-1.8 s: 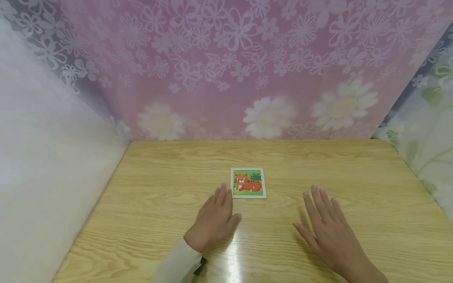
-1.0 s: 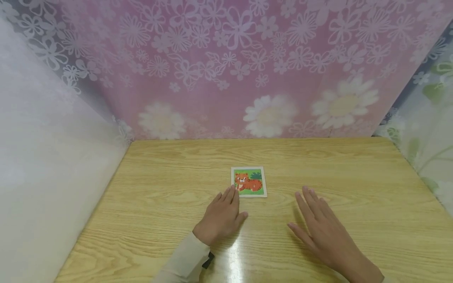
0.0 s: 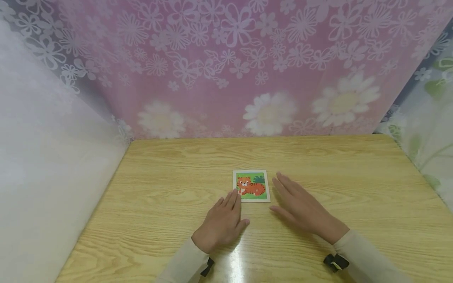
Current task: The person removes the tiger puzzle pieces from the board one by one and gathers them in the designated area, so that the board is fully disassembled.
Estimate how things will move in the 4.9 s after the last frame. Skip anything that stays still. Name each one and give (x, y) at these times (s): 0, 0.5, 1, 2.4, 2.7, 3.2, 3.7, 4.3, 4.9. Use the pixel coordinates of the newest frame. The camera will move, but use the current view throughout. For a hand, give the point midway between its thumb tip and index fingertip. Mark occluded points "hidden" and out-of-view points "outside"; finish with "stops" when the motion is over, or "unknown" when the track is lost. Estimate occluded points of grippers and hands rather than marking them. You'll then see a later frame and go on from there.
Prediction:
left hand: (248, 206) (248, 206) (244, 198) (245, 179) stops
right hand: (278, 192) (266, 190) (261, 190) stops

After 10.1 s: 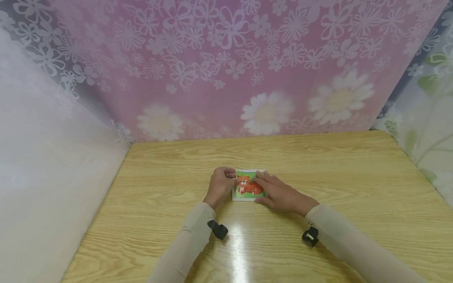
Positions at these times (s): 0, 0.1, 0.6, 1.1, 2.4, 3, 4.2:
green corner puzzle piece with tiger ear: (241, 176) (241, 176) (241, 175) (240, 176) (204, 178) (203, 179) hidden
left hand: (242, 177) (243, 177) (244, 176) (242, 173) (207, 176) (206, 178) (237, 181)

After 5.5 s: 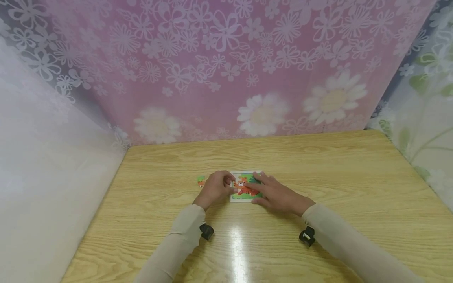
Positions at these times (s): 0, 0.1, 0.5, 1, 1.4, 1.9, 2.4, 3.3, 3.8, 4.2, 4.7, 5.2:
puzzle piece with tiger face: (239, 186) (239, 186) (239, 185) (238, 185) (229, 186) (209, 188) (201, 191) stops
left hand: (241, 186) (241, 186) (240, 185) (239, 183) (229, 182) (210, 185) (203, 188) (204, 190) (213, 185) (233, 189) (241, 193) (241, 194)

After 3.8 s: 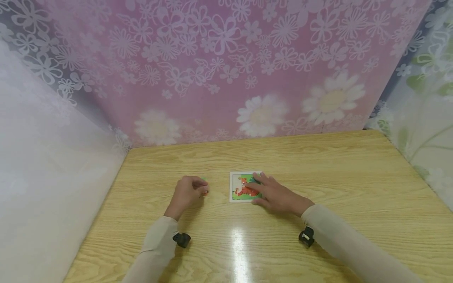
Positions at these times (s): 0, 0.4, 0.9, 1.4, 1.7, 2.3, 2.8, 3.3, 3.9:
green corner puzzle piece with tiger paws: (237, 195) (237, 195) (237, 195) (239, 195) (239, 194) (231, 196) (209, 199) (201, 204) (202, 205)
left hand: (213, 187) (233, 190) (241, 194) (241, 195) (240, 193) (233, 192) (210, 196) (203, 201) (205, 202)

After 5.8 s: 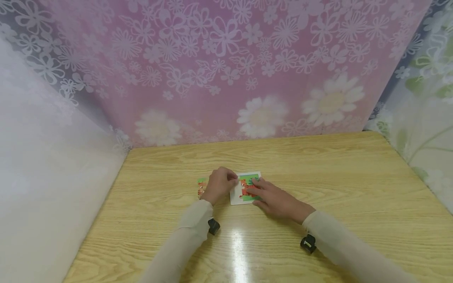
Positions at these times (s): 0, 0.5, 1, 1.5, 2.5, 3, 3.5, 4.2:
green edge puzzle piece with orange patch: (246, 179) (246, 179) (246, 180) (246, 180) (246, 179) (235, 175) (218, 178) (215, 179)
left hand: (242, 179) (244, 180) (244, 180) (245, 180) (245, 179) (234, 175) (218, 178) (214, 180)

